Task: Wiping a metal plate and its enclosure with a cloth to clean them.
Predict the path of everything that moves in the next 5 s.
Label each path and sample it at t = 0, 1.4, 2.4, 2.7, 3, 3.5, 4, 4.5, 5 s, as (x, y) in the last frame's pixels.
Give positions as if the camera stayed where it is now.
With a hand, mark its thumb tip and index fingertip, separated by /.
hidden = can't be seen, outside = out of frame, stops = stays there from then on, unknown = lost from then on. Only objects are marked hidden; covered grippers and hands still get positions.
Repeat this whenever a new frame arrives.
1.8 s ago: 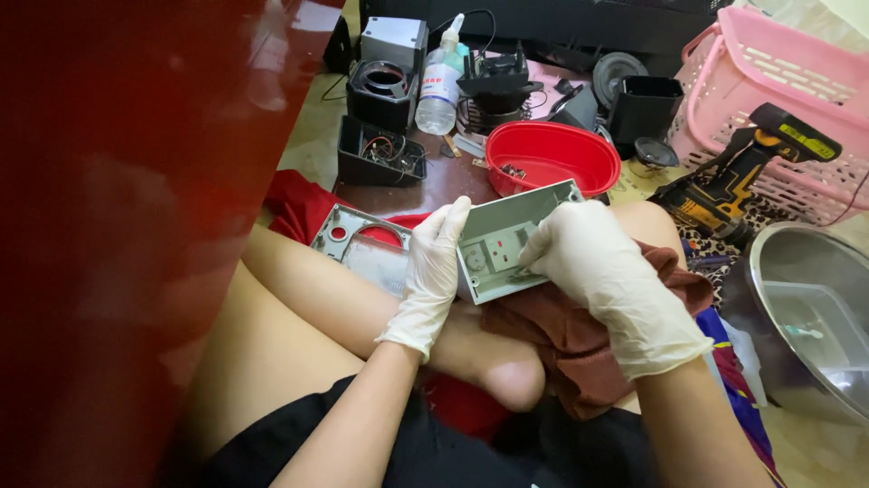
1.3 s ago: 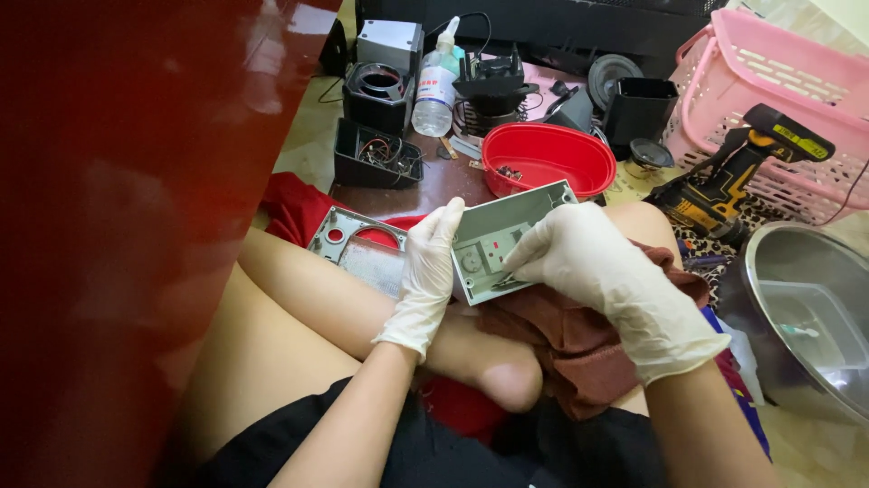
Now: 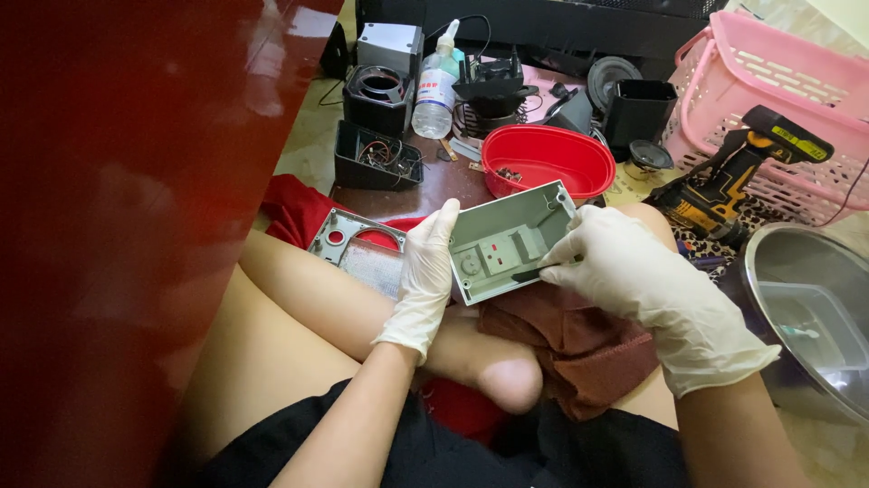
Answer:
silver-gray box enclosure: (511, 244) (510, 245) (512, 245) (511, 245) (512, 246) (513, 246) (509, 251) (521, 247) (515, 225)
small yellowish scouring pad: (527, 275) (502, 287) (494, 291) (524, 279) (490, 290) (494, 289) (541, 251) (596, 207) (659, 156)
left hand: (452, 206)/(467, 219) (454, 207)/(467, 222) (454, 207)/(469, 222) (452, 209)/(467, 223) (454, 208)/(468, 225) (453, 209)/(468, 223) (450, 197)/(471, 214) (539, 273)/(519, 241) (476, 214)/(479, 228)
right hand: (552, 281)/(546, 267) (524, 280)/(520, 290) (498, 321)/(497, 292) (525, 314)/(529, 280) (503, 325)/(494, 298) (508, 309)/(493, 291) (539, 283)/(533, 253) (540, 275)/(532, 248) (656, 169)/(668, 144)

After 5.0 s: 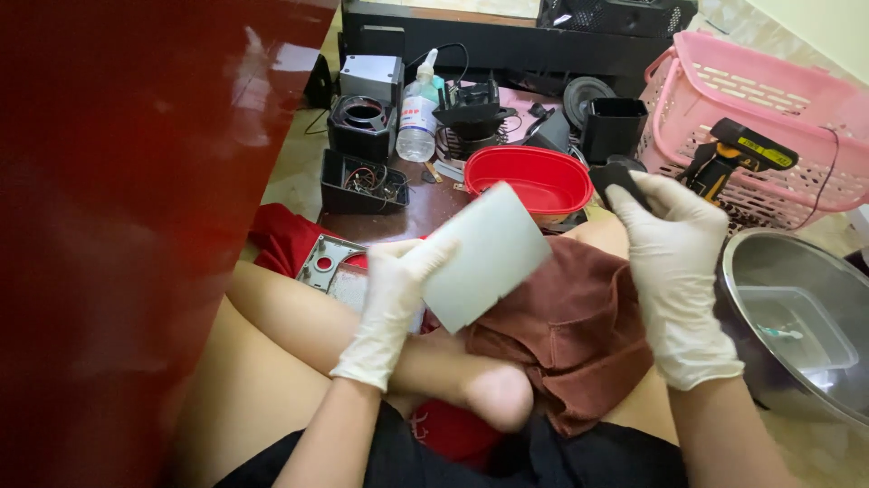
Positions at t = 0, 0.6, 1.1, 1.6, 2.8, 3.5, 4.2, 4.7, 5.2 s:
silver-gray box enclosure: (485, 255) (480, 272) (495, 267) (515, 280) (522, 280) (510, 285) (462, 255) stops
small yellowish scouring pad: (615, 184) (518, 237) (530, 229) (541, 251) hidden (539, 229) (473, 223) (472, 233) (471, 244)
left hand: (446, 247)/(451, 260) (468, 246)/(456, 255) (490, 248)/(478, 257) (509, 259)/(502, 261) (473, 228)/(487, 257) (482, 225)/(482, 259) (437, 224)/(435, 237) stops
right hand: (613, 197)/(623, 172) (531, 250)/(514, 229) (547, 234)/(523, 222) (557, 256)/(531, 245) (481, 303)/(494, 248) (503, 273)/(519, 220) (455, 252)/(458, 215) (472, 267)/(470, 236) (462, 272)/(459, 239)

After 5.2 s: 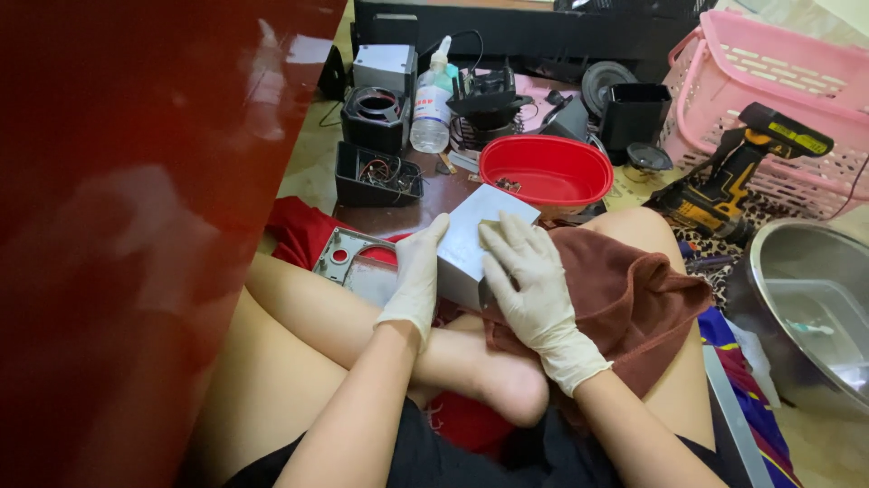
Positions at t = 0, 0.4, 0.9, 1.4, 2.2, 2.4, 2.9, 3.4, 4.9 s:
small yellowish scouring pad: (490, 232) (504, 229) (499, 232) (504, 237) (502, 239) (501, 239) (499, 239) (492, 248) (486, 251)
right hand: (482, 260)/(478, 227) (496, 252)/(497, 220) (493, 254)/(490, 227) (502, 252)/(497, 232) (497, 252)/(498, 236) (492, 253)/(495, 237) (490, 255)/(494, 236) (482, 264)/(486, 248) (478, 266)/(479, 257)

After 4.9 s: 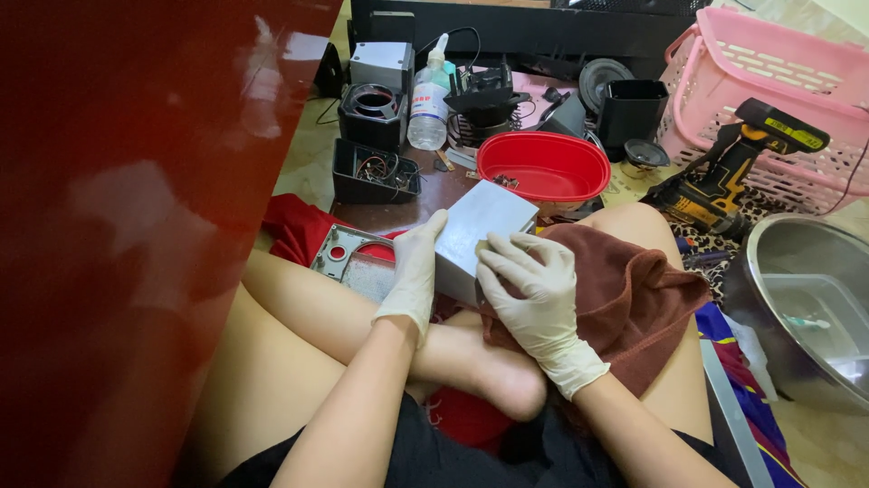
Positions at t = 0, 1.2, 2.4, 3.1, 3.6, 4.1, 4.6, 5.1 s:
small yellowish scouring pad: (483, 247) (480, 249) (485, 245) (503, 237) (496, 240) (500, 234) stops
right hand: (475, 261)/(476, 252) (474, 259)/(472, 255) (480, 260)/(475, 253) (500, 250)/(501, 242) (489, 255)/(491, 248) (489, 251)/(497, 241) stops

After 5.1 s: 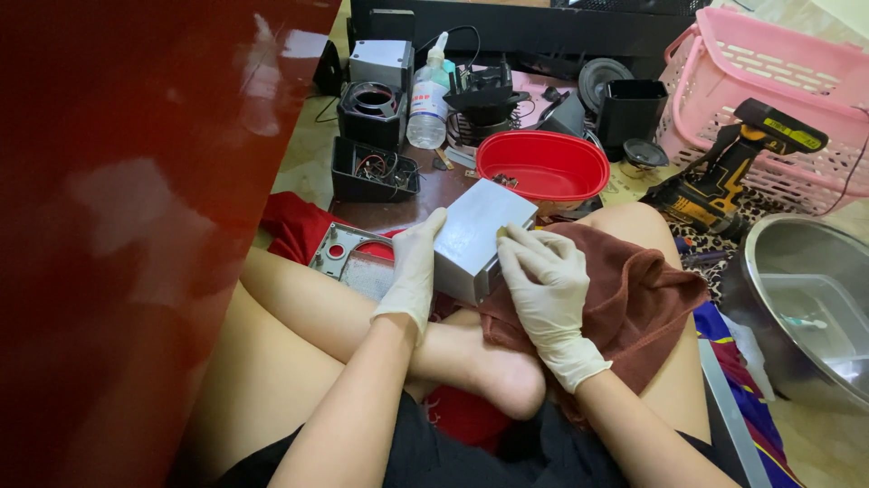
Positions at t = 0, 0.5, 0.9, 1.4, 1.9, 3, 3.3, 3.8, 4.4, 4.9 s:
small yellowish scouring pad: (504, 233) (512, 232) (506, 235) (516, 226) (534, 213) (539, 214) (554, 216) hidden hidden hidden
right hand: (493, 248)/(500, 238) (504, 246)/(511, 235) (497, 253)/(503, 239) (508, 240)/(514, 227) (520, 225)/(534, 208) (531, 226)/(536, 201) (548, 226)/(557, 208) (540, 225)/(548, 202) (548, 216)/(547, 200) (548, 224)/(555, 202)

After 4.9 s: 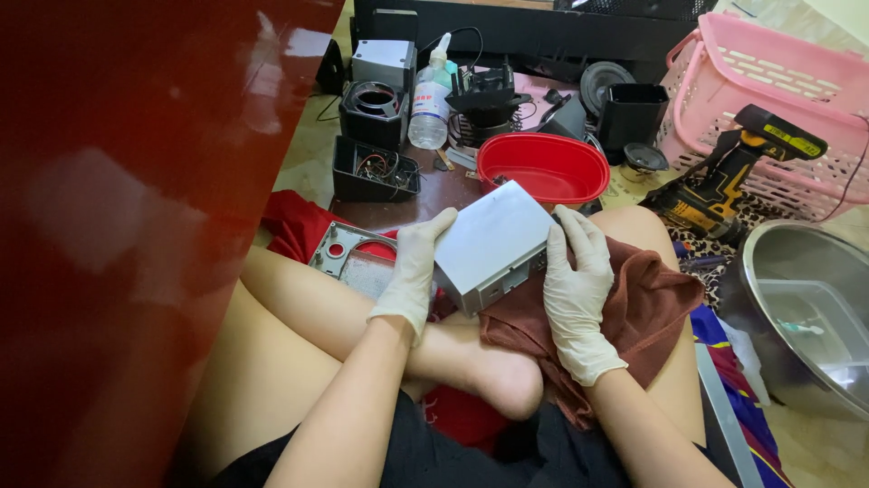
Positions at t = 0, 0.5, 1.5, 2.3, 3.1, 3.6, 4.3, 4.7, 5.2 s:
silver-gray box enclosure: (493, 244) (499, 246) (490, 260) (496, 253) (482, 263) (484, 268) (513, 257) (502, 260) (503, 249)
small yellowish scouring pad: hidden (567, 214) (489, 200) hidden hidden hidden hidden hidden hidden
left hand: (461, 211)/(457, 225) (461, 211)/(459, 225) (460, 209)/(460, 232) (412, 191)/(457, 233) (406, 198)/(458, 227) (435, 224)/(446, 241) (438, 231)/(446, 249) (433, 223)/(442, 247) (427, 220)/(437, 232)
right hand: (549, 227)/(556, 205) (566, 222)/(570, 206) (486, 223)/(488, 192) (450, 257)/(448, 218) (484, 213)/(484, 199) (495, 215)/(489, 198) (422, 285)/(401, 246) (428, 283)/(443, 215) (424, 295)/(422, 240)

